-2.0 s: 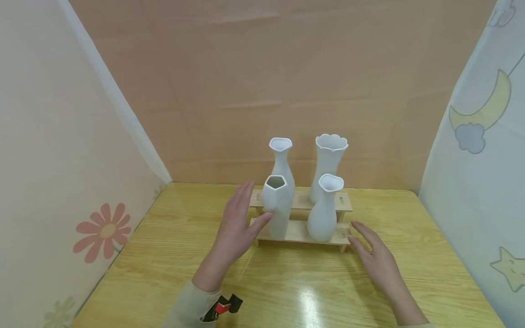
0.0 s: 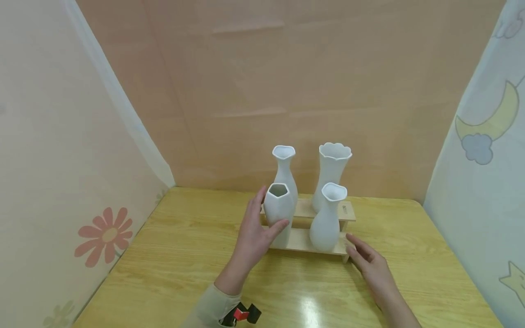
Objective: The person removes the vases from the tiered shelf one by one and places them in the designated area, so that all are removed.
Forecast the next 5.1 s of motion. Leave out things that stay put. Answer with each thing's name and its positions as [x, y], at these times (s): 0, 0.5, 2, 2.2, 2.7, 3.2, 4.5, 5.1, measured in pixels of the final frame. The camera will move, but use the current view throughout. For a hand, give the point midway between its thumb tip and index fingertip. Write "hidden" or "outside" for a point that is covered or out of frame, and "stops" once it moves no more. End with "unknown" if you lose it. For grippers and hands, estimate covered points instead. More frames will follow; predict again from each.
white faceted vase with pentagonal opening: [279, 215] [279, 216] [248, 207] [242, 206] [227, 196] [229, 193] [237, 192] [237, 195]
left hand: [281, 205] [283, 205] [248, 195] [243, 194] [227, 186] [229, 182] [238, 183] [237, 186]

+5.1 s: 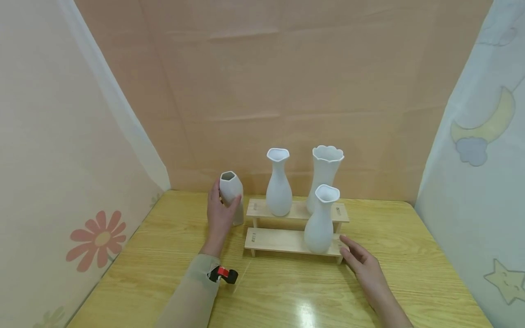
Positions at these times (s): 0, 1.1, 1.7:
left hand: [232, 189] [233, 184] [275, 195]

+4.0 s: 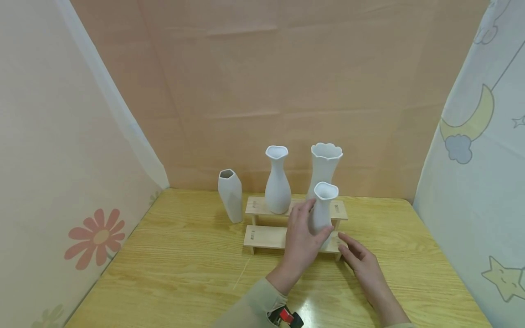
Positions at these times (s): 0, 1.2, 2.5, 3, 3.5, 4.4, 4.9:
white bulbous vase with flared neck: [321, 219] [319, 219] [258, 221] [232, 216] [216, 211] [208, 203] [208, 200]
left hand: [330, 215] [328, 218] [265, 222] [235, 217] [217, 210] [208, 201] [209, 197]

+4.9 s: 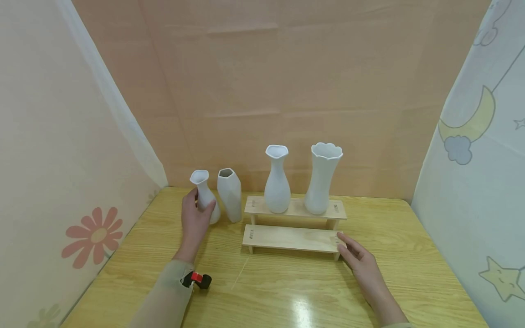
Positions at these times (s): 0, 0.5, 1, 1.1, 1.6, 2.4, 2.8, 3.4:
left hand: [208, 196] [209, 195] [210, 194] [210, 194] [209, 193] [207, 183] [220, 176] [249, 175]

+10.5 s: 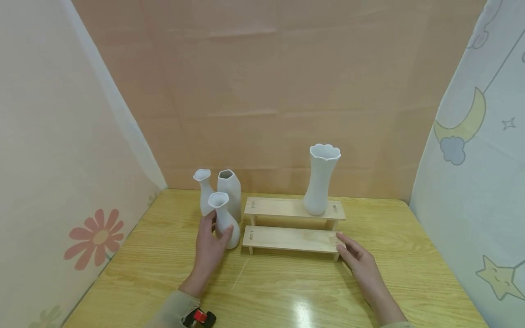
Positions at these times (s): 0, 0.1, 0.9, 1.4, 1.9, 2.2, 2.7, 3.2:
left hand: [227, 222] [227, 222] [227, 221] [221, 208] [230, 193] [245, 188] [273, 184] [294, 180]

